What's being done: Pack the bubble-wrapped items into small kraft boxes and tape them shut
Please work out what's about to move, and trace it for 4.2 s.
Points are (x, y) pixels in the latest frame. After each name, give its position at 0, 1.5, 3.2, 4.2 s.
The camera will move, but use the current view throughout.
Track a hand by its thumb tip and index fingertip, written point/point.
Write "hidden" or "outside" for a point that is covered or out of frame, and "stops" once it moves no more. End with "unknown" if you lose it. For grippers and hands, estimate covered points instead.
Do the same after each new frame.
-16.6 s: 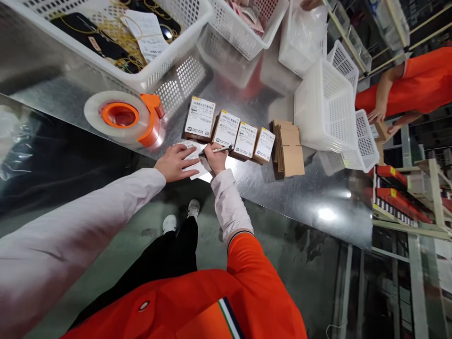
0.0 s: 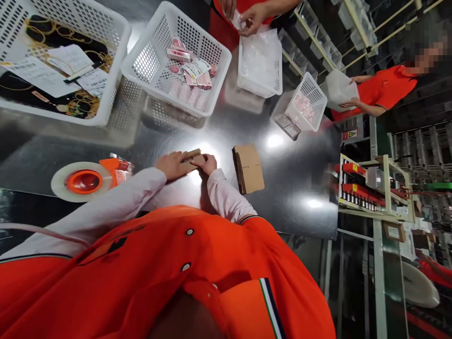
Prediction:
small kraft box: (189, 160) (174, 183) (181, 184) (173, 194)
orange tape dispenser: (92, 179) (161, 213) (154, 228) (132, 249)
left hand: (188, 171)/(184, 154) (169, 211)/(155, 198) (165, 226)/(160, 206) (142, 248)/(143, 223)
right hand: (189, 163)/(196, 158) (180, 171)/(179, 170) (190, 182)/(185, 172) (178, 216)/(163, 191)

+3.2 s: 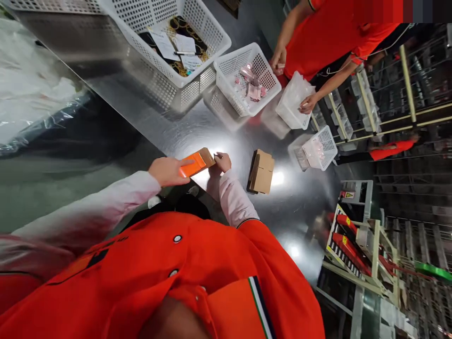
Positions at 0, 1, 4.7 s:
small kraft box: (205, 158) (196, 162) (204, 92)
orange tape dispenser: (185, 169) (161, 176) (171, 108)
left hand: (186, 178)/(188, 162) (161, 185)/(168, 168) (231, 150)/(226, 144)
right hand: (214, 158)/(214, 149) (192, 181)/(191, 155) (222, 161)/(220, 156)

